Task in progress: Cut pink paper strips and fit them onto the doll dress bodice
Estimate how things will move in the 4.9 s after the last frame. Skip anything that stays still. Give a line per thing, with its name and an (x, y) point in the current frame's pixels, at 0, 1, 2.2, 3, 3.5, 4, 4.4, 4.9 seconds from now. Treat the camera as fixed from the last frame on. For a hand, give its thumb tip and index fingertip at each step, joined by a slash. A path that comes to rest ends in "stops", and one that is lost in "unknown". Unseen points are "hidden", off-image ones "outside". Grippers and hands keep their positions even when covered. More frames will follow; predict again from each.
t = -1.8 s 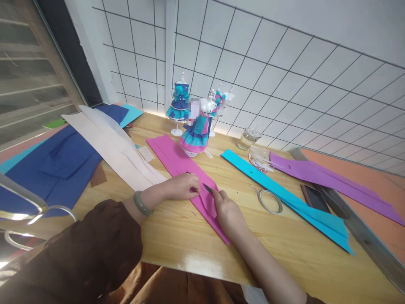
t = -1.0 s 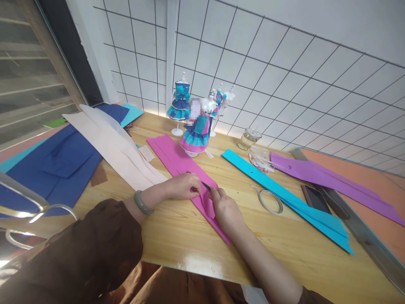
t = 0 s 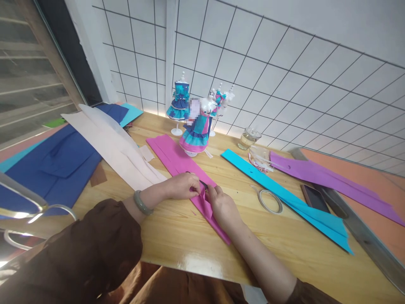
pink paper sheet: (187, 169) (187, 169) (209, 190) (213, 196) (212, 194) stops
black and yellow thread snips: (206, 187) (208, 187) (255, 226) (250, 203) (246, 213) (233, 205) (230, 201) (231, 201)
left hand: (199, 193)/(197, 198) (198, 193)/(198, 198) (203, 196)/(202, 197) (208, 196)/(206, 200) (207, 195)/(208, 198) (207, 196)/(208, 198) (207, 198)/(209, 200) (207, 198)/(212, 197)
right hand: (207, 196)/(208, 189) (210, 194)/(210, 188) (258, 234)/(250, 219) (251, 209)/(245, 200) (251, 218)/(240, 207) (242, 212)/(229, 201) (242, 213)/(227, 199) (237, 209)/(228, 200)

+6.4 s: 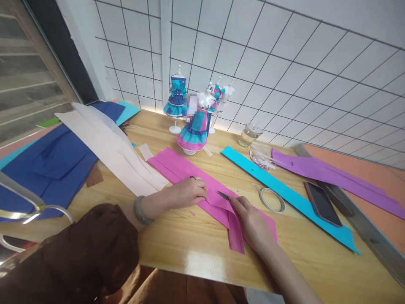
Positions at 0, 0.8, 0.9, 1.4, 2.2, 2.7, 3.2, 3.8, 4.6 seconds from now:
black and yellow thread snips: (228, 198) (225, 196) (225, 195) (225, 197) (223, 195) (222, 194) (220, 193) (218, 191) (217, 190)
right hand: (239, 213)/(225, 197) (237, 210)/(223, 194) (237, 211)/(223, 194) (238, 211)/(223, 195) (235, 209)/(220, 193) (235, 207)/(220, 192) (230, 206)/(218, 192) (228, 206)/(218, 190) (232, 207)/(218, 190)

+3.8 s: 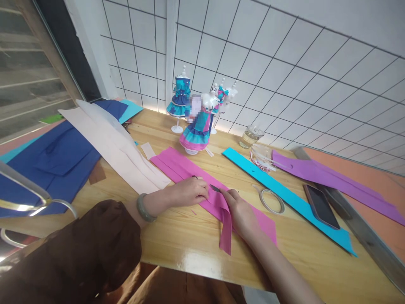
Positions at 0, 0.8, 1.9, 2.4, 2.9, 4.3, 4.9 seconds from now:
pink paper sheet: (211, 193) (212, 193) (211, 193) (211, 193) (211, 193) (221, 205) (221, 204)
black and yellow thread snips: (219, 191) (219, 190) (217, 190) (217, 190) (218, 191) (230, 200) (227, 197)
right hand: (229, 206)/(219, 190) (233, 207)/(219, 190) (226, 202)/(217, 189) (226, 202)/(217, 188) (225, 201)/(217, 189) (242, 214)/(229, 200) (240, 214)/(225, 196)

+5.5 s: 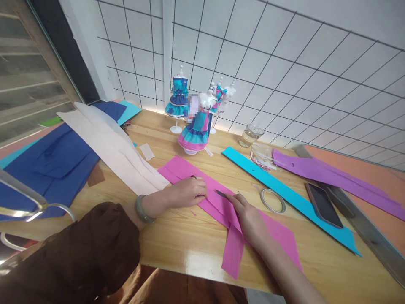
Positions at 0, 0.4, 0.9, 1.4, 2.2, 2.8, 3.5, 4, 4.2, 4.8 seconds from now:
pink paper sheet: (221, 205) (221, 205) (221, 205) (221, 205) (220, 205) (220, 205) (235, 220) stops
black and yellow thread snips: (225, 197) (225, 198) (221, 194) (220, 194) (218, 192) (218, 193) (229, 202) (225, 199) stops
right hand: (238, 210)/(223, 195) (238, 211)/(223, 196) (234, 207)/(220, 194) (232, 208)/(219, 194) (231, 207)/(217, 191) (229, 205)/(216, 192) (242, 215)/(227, 200) (238, 219)/(223, 196) (240, 217)/(224, 196) (237, 215)/(222, 197)

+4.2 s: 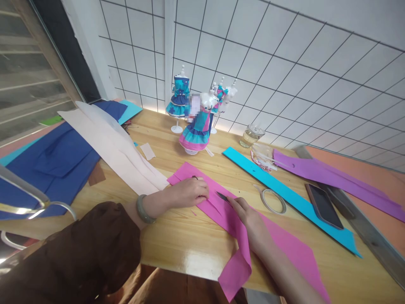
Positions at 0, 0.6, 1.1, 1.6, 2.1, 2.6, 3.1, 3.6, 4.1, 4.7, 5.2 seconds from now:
black and yellow thread snips: (227, 199) (226, 199) (231, 201) (224, 198) (224, 197) (225, 198) (224, 198) (223, 198) (225, 199) (265, 216) (252, 211)
left hand: (207, 197)/(207, 202) (207, 197)/(207, 202) (207, 197)/(207, 202) (208, 197)/(207, 202) (207, 197)/(206, 202) (207, 196)/(206, 201) (207, 196)/(206, 202) (207, 196)/(206, 201) (202, 195)/(212, 186) (182, 172)/(194, 166) (187, 174)/(181, 172)
right hand: (240, 217)/(224, 196) (238, 216)/(223, 197) (241, 214)/(227, 199) (232, 214)/(222, 195) (232, 214)/(222, 196) (229, 214)/(221, 195) (232, 212)/(221, 196) (233, 211)/(221, 196) (233, 213)/(222, 196) (264, 221)/(262, 211) (247, 216)/(248, 210)

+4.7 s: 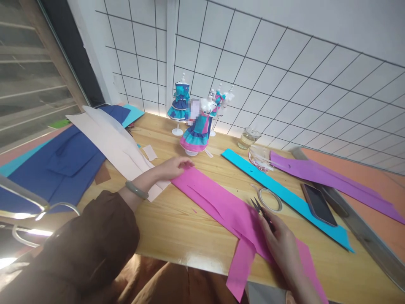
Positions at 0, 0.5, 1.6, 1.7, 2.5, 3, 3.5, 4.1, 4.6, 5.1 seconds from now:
pink paper sheet: (239, 218) (236, 220) (232, 233) (234, 232) (243, 218) (232, 210) (231, 201) (237, 214) (236, 208) (235, 208)
black and yellow thread snips: (261, 213) (249, 208) (228, 200) (231, 199) (245, 202) (242, 190) (245, 181) (234, 202) (228, 199) (226, 194)
left hand: (183, 172)/(194, 166) (187, 174)/(182, 173) (192, 162)/(188, 157) (193, 162)/(190, 154) (221, 185)/(221, 188) (214, 181)/(219, 177) (216, 183)/(218, 180) (216, 186)/(216, 184) (213, 183)/(214, 179) (214, 185)/(212, 179)
right hand: (260, 217)/(259, 209) (244, 212)/(245, 207) (219, 214)/(224, 209) (223, 211)/(228, 207) (237, 204)/(241, 205) (232, 193)/(234, 198) (232, 186)/(239, 191) (239, 204)/(234, 210) (231, 193)/(229, 210) (228, 184)/(224, 203)

